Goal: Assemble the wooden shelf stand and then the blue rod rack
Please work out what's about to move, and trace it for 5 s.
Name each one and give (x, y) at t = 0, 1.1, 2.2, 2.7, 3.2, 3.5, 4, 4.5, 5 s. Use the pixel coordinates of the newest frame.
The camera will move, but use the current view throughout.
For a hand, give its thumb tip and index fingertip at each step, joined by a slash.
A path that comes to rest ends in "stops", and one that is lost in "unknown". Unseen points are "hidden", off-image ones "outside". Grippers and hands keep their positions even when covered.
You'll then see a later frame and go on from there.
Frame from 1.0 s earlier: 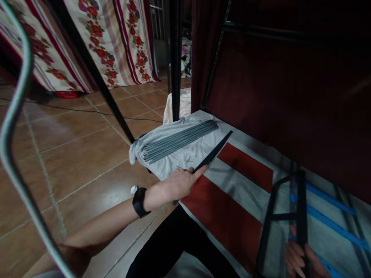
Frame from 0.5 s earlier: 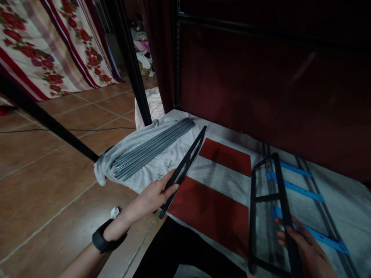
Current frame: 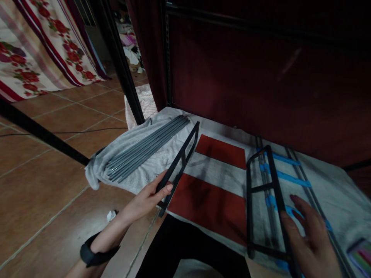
large red-brown wooden board: (207, 207) (210, 208) (217, 219) (216, 223) (208, 224) (209, 228) (209, 231) (208, 233) (211, 234)
left hand: (171, 187)/(170, 171) (161, 188)/(170, 186) (164, 184)/(172, 182) (163, 185)/(178, 189) (158, 186)/(176, 186) (148, 184)/(165, 181) (162, 204)/(168, 204) (163, 204)/(166, 206) (165, 203)/(164, 203)
right hand: (281, 217)/(288, 199) (209, 186)/(214, 188) (207, 215)/(214, 212) (206, 223)/(213, 220) (186, 214)/(179, 185) (175, 203)/(164, 181) (174, 204)/(167, 183) (179, 200)/(170, 181) (180, 201)/(172, 180)

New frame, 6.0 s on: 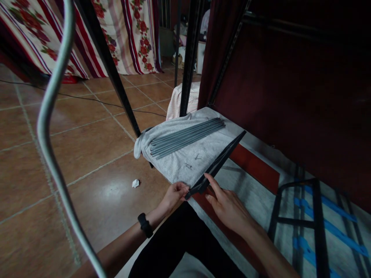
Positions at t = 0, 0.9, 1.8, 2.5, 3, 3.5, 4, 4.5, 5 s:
large red-brown wooden board: (235, 237) (233, 234) (233, 238) (233, 241) (232, 240) (229, 237) (230, 234) (225, 234) (213, 226)
small silver screw: hidden hidden hidden hidden hidden hidden (188, 166) (195, 183) (193, 184)
left hand: (191, 188)/(189, 191) (191, 190)/(192, 192) (188, 192)/(191, 194) (187, 193)/(189, 197) (184, 194)/(189, 197) (186, 183)/(191, 183) (186, 170)/(188, 172) (193, 184)/(193, 186) (189, 181)/(193, 187)
right hand: (211, 195)/(206, 174) (209, 196)/(203, 174) (207, 197)/(202, 176) (206, 197)/(201, 176) stops

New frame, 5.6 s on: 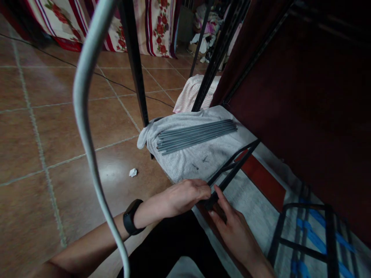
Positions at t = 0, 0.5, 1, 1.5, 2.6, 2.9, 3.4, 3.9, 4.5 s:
large red-brown wooden board: (228, 249) (241, 258) (246, 259) (246, 257) (244, 262) (245, 262) (247, 262) (248, 261) (250, 262)
left hand: (208, 199)/(206, 208) (209, 199)/(209, 203) (215, 200)/(213, 191) (214, 199)/(209, 193) (212, 198)/(211, 196) (213, 199)/(215, 197) (210, 199)/(212, 188) (212, 200)/(211, 199) (212, 196)/(209, 196)
right hand: (215, 212)/(215, 187) (213, 210)/(210, 207) (215, 210)/(208, 203) (216, 211)/(208, 205) (216, 212)/(207, 200) (216, 212)/(208, 200) (215, 209)/(207, 201) (215, 209)/(208, 202) (215, 209)/(208, 204)

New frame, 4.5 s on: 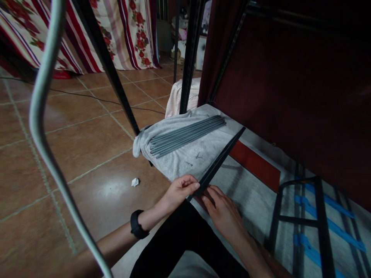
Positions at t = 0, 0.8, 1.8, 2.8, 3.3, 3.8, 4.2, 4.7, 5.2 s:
large red-brown wooden board: (239, 235) (238, 236) (243, 238) (248, 240) (248, 238) (246, 234) (242, 232) stops
left hand: (198, 184)/(198, 185) (200, 187)/(199, 186) (201, 187)/(202, 185) (203, 184)/(201, 186) (201, 185)/(200, 186) (200, 184)/(200, 186) (199, 186)/(199, 192) (200, 185)/(197, 193) (200, 187)/(200, 195)
right hand: (205, 196)/(200, 194) (205, 197)/(200, 193) (209, 201)/(204, 192) (212, 203)/(207, 195) (211, 203)/(206, 194) (210, 203)/(206, 192) (210, 206)/(206, 193) stops

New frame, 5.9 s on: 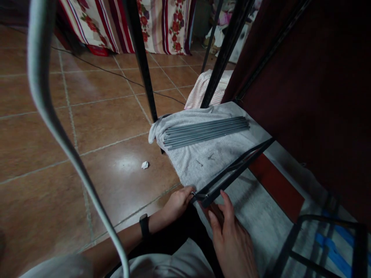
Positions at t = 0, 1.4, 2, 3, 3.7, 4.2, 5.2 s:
large red-brown wooden board: (217, 216) (209, 221) (210, 222) (210, 222) (209, 221) stops
right hand: (213, 213)/(219, 192) (217, 212)/(210, 193) (218, 211)/(212, 193) (217, 211)/(211, 193) (216, 211)/(210, 193) (215, 210)/(209, 194) (215, 208)/(211, 191)

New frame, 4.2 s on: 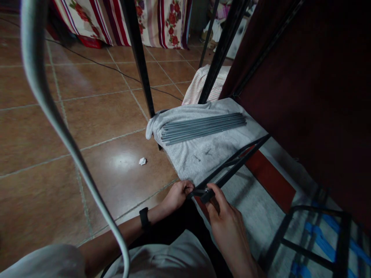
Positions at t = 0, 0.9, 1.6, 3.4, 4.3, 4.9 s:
black metal side frame: (232, 165) (232, 165) (232, 165) (328, 225) (309, 216) (270, 185)
large red-brown wooden board: (206, 212) (206, 209) (245, 256) outside outside (248, 247)
left hand: (192, 190)/(193, 194) (192, 189)/(193, 194) (193, 188)/(193, 192) outside outside outside
right hand: (212, 201)/(206, 186) (212, 199)/(208, 184) (208, 199)/(206, 181) outside outside outside

